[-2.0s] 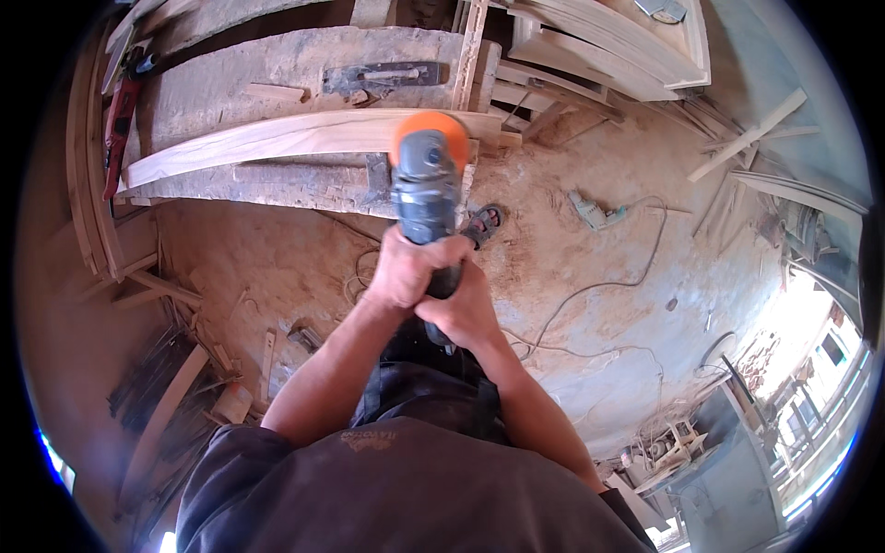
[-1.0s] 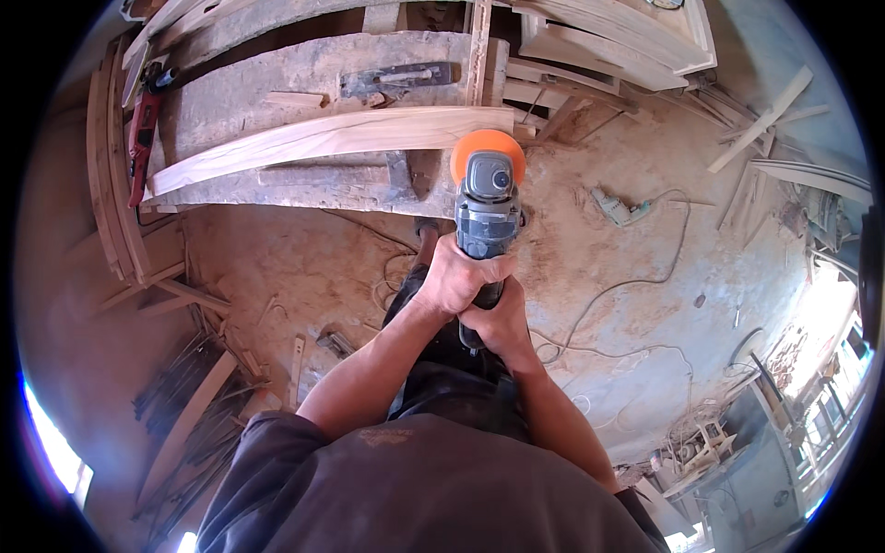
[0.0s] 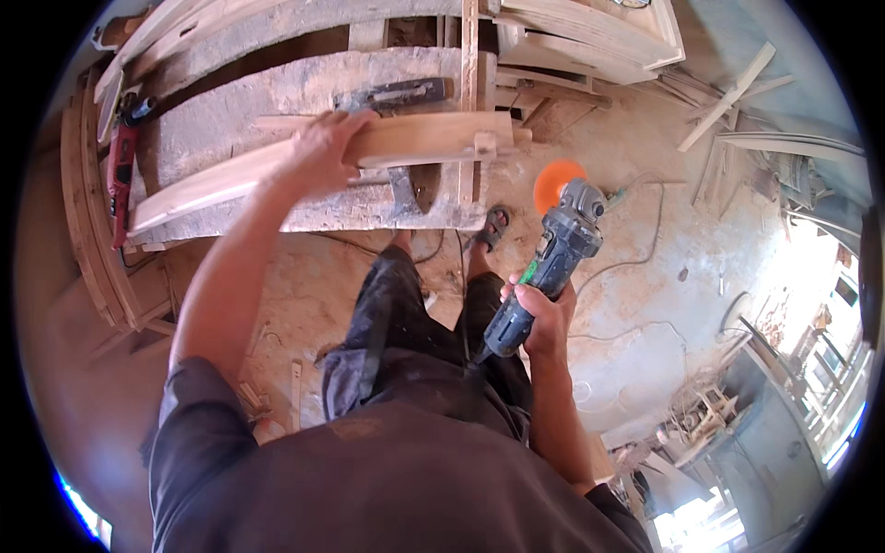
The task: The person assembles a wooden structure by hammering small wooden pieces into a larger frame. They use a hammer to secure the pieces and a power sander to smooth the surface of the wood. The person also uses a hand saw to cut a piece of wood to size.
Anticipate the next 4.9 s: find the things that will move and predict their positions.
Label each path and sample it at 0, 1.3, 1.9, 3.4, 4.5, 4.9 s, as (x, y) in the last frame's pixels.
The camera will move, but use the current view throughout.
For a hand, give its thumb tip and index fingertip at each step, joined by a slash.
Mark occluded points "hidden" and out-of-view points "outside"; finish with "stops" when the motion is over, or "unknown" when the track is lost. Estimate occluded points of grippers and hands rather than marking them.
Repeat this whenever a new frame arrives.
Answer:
grey power sander with orange disc: (564, 242) (516, 218) (508, 203) (539, 202) (452, 196) (456, 193)
long curved wooden piece: (325, 149) (307, 160) stops
left hand: (354, 172)/(369, 116) (346, 132)/(345, 136) (527, 239)/(519, 234) (552, 241)/(537, 242) (485, 232)/(481, 221) (488, 226)/(486, 214)
right hand: (520, 293)/(531, 270) (468, 269)/(486, 245) (469, 260)/(483, 233) (493, 264)/(503, 243) (432, 262)/(458, 214) (436, 257)/(462, 210)

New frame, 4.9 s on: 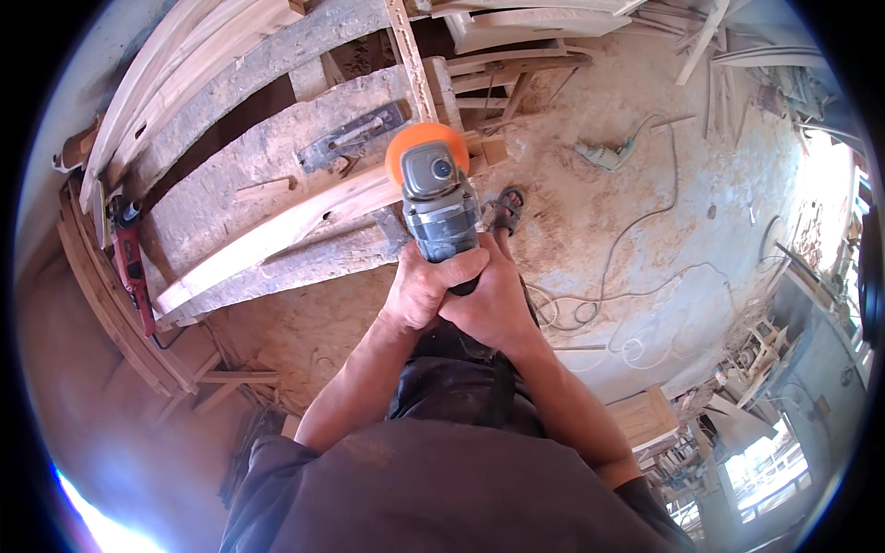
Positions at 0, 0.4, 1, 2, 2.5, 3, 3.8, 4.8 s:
grey power sander with orange disc: (442, 224) (496, 221) (502, 210) (486, 216) (465, 221) (448, 217) (435, 208) (490, 208)
left hand: (480, 256)/(478, 239) (524, 260)/(521, 249) (529, 257)/(527, 241) (516, 260)/(516, 245) (494, 263)/(494, 246) (482, 253)/(482, 240) (473, 241)/(472, 223) (520, 252)/(520, 236)
right hand: (439, 291)/(455, 235) (471, 291)/(490, 248) (476, 284)/(486, 252) (466, 290)/(475, 262) (449, 294)/(459, 247) (435, 286)/(451, 238) (430, 278)/(448, 226) (469, 285)/(482, 244)

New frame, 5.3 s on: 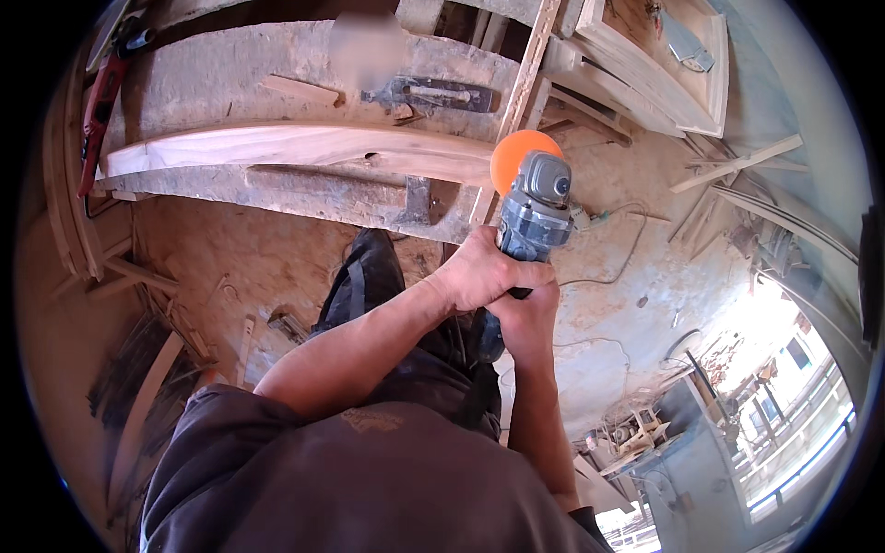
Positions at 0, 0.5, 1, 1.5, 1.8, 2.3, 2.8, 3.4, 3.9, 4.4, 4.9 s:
grey power sander with orange disc: (534, 225) (547, 232) (564, 233) (522, 227) (505, 226) (478, 218) (490, 216) (482, 212) (488, 214) (527, 243) (531, 242)
left hand: (546, 277)/(539, 262) (554, 279)/(542, 265) (567, 280)/(551, 270) (539, 279)/(533, 266) (523, 276)/(523, 256) (511, 268)/(511, 253) (515, 262)/(512, 248) (513, 256)/(507, 241) (511, 259)/(505, 241) (539, 292)/(534, 279) (546, 284)/(539, 272)
right hand: (486, 284)/(501, 258) (496, 283)/(507, 263) (508, 287)/(518, 268) (473, 287)/(493, 258) (462, 289)/(484, 252) (450, 281)/(483, 238) (453, 277)/(478, 241) (448, 272)/(481, 228) (448, 271)/(480, 234) (478, 293)/(506, 262) (479, 287)/(504, 256)

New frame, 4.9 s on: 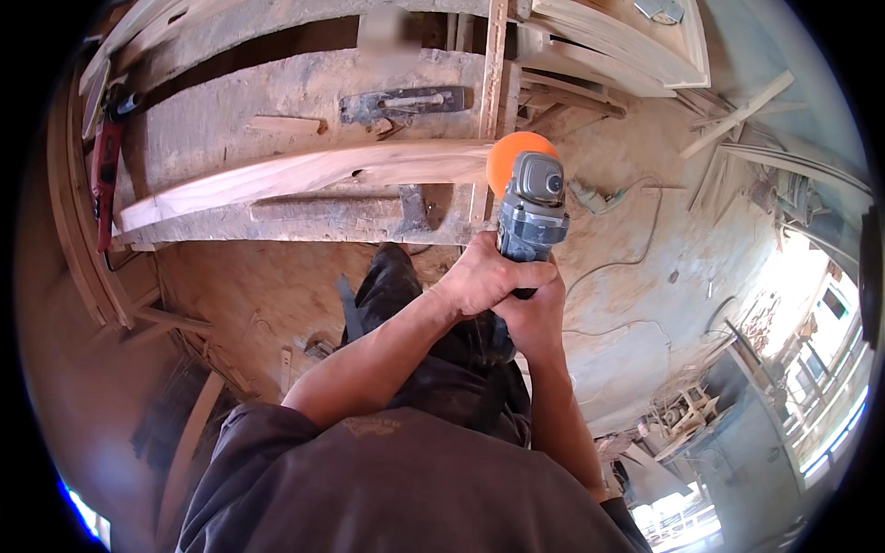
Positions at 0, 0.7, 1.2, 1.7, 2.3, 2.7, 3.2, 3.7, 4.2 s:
grey power sander with orange disc: (530, 229) (534, 220) (556, 227) (534, 224) (527, 219) (532, 221) (507, 214) (586, 240) (554, 234)
left hand: (549, 269)/(544, 258) (549, 264)/(544, 252) (498, 245)/(487, 218) (333, 143)/(328, 147) (332, 142)/(329, 147) (333, 143)/(328, 148) (353, 166)/(333, 142) (332, 174)/(328, 139) (332, 180)/(330, 147)
right hand: (484, 283)/(506, 248) (489, 275)/(500, 255) (507, 279)/(524, 249) (490, 276)/(507, 249) (483, 269)/(501, 241) (484, 271)/(504, 243) (469, 269)/(488, 240) (533, 289)/(555, 253) (503, 283)/(522, 256)

